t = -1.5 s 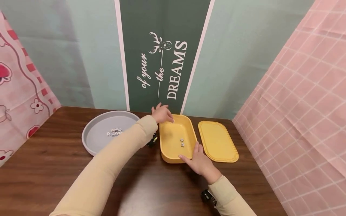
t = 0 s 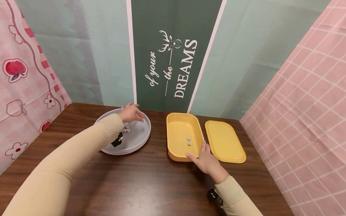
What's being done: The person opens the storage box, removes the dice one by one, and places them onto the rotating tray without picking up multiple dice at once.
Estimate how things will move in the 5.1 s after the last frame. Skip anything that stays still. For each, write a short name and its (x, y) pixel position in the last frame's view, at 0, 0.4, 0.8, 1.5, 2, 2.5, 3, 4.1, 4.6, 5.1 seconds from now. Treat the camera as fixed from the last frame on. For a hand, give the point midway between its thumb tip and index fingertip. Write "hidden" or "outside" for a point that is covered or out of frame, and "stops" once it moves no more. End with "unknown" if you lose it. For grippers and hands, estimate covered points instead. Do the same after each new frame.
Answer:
small white die: (143, 121) (136, 123) (134, 129) stops
small white die: (188, 139) (188, 139) (188, 139) (188, 139) (188, 139) (188, 139) (188, 139) (189, 135) (182, 128) (163, 125)
left hand: (145, 121) (138, 123) (134, 127) (139, 118) (171, 110) (195, 120) (196, 125) (192, 138) (185, 130) (166, 128)

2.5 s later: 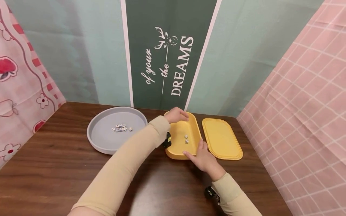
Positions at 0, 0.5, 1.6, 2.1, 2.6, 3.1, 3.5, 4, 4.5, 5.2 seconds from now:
small white die: (186, 137) (186, 137) (187, 133) (179, 126) (160, 124) (140, 124) (126, 124) (112, 126) stops
left hand: (192, 118) (193, 123) (189, 136) (182, 129) (162, 126) (142, 126) (126, 128) (112, 128) (136, 111) (191, 137)

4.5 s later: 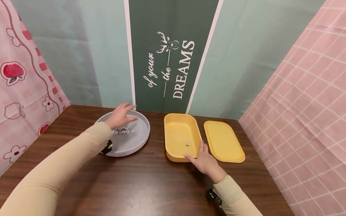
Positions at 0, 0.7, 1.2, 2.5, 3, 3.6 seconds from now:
small white die: (187, 144) (187, 144) (187, 144) (173, 129) (158, 126) hidden
left hand: (139, 113) (192, 139) (192, 144) (176, 132) (160, 130) unknown

